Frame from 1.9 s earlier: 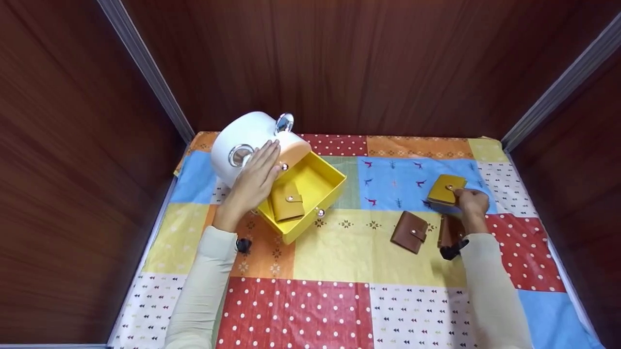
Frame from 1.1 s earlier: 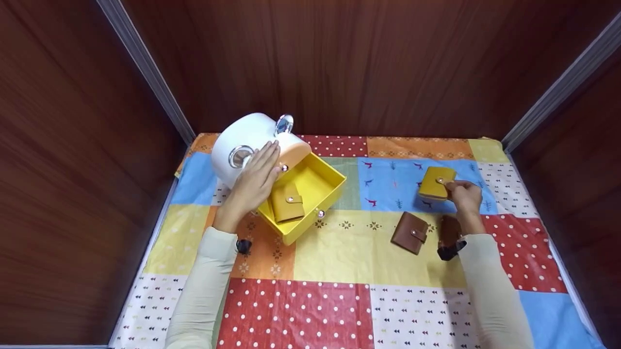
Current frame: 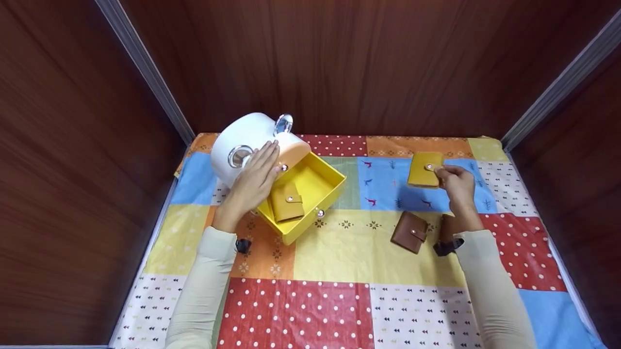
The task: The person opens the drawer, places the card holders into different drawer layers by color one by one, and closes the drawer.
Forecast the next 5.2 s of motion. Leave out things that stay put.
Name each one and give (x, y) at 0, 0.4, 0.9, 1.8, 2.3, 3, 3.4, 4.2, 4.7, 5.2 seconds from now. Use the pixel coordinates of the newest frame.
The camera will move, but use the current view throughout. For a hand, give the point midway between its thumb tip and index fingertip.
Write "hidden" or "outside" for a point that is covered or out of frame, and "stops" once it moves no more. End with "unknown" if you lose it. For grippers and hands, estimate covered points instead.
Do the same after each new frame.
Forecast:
yellow card holder: (425, 170) (424, 166) (419, 162) (404, 159) (396, 159) (386, 159) (380, 159) (364, 159) (354, 163) (344, 164)
right hand: (442, 164) (441, 161) (437, 156) (423, 153) (415, 153) (405, 152) (400, 152) (383, 153) (372, 156) (362, 158)

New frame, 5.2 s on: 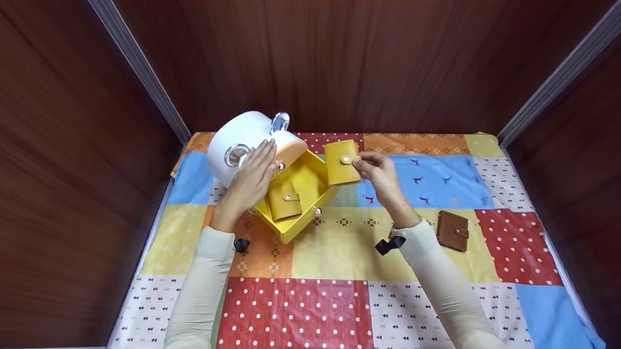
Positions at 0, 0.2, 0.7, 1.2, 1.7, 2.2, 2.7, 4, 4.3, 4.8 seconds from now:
yellow card holder: (342, 162) (337, 162) (327, 167) (319, 173) (311, 175) (304, 180) (301, 182) (306, 184) stops
right hand: (359, 155) (355, 156) (344, 159) (334, 166) (324, 168) (317, 170) (313, 173) (326, 173) (335, 183) (328, 203)

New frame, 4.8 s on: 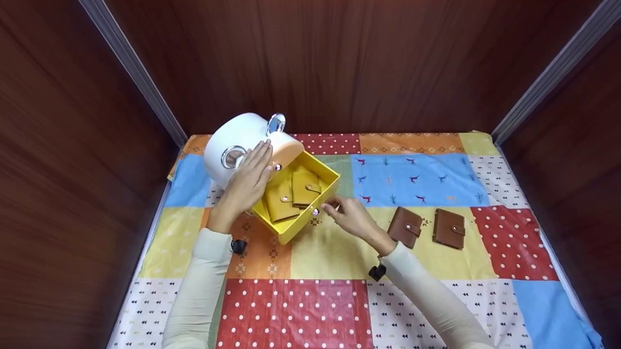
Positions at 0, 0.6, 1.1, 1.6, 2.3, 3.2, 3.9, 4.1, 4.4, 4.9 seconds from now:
yellow drawer: (297, 197) (297, 196) (297, 196) (296, 195) (290, 191) (283, 186) (278, 184) stops
right hand: (326, 203) (317, 214) (316, 213) (316, 212) (308, 204) (295, 192) (287, 186) stops

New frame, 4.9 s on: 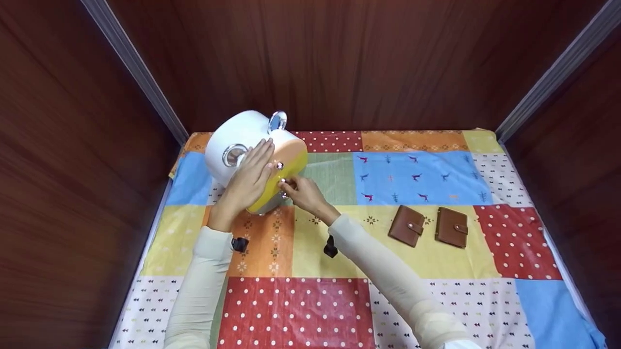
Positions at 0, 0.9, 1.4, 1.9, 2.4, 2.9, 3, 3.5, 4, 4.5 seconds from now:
green drawer: (280, 200) (280, 200) (281, 197) (280, 197) (283, 195) (287, 197) (288, 197) (292, 199) (296, 201) (297, 203)
right hand: (286, 182) (290, 193) (292, 194) (291, 196) (294, 196) (301, 202) (303, 203) (312, 210) (317, 215) (319, 219)

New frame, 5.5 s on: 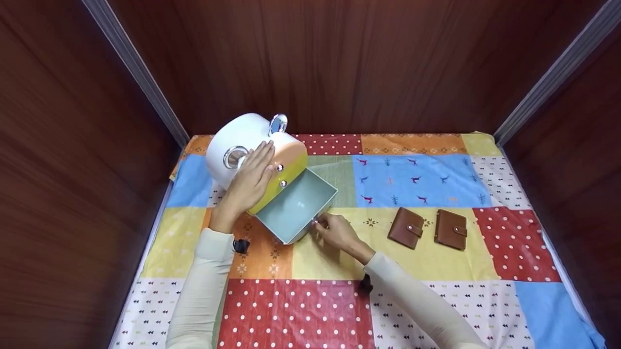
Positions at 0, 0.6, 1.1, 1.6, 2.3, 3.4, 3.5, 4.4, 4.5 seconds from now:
right hand: (320, 221) (336, 211) (361, 200) (386, 193) (426, 191) (467, 204) (470, 207) (463, 225) (462, 225)

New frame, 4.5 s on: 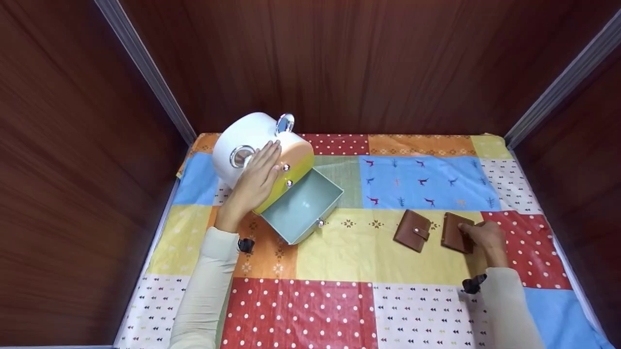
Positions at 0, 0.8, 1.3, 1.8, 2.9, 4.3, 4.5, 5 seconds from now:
brown card holder: (457, 233) (457, 232) (455, 227) (461, 221) (448, 202) (414, 185) (406, 182) (384, 180)
right hand: (470, 228) (468, 225) (465, 219) (471, 215) (459, 195) (428, 175) (421, 172) (398, 170)

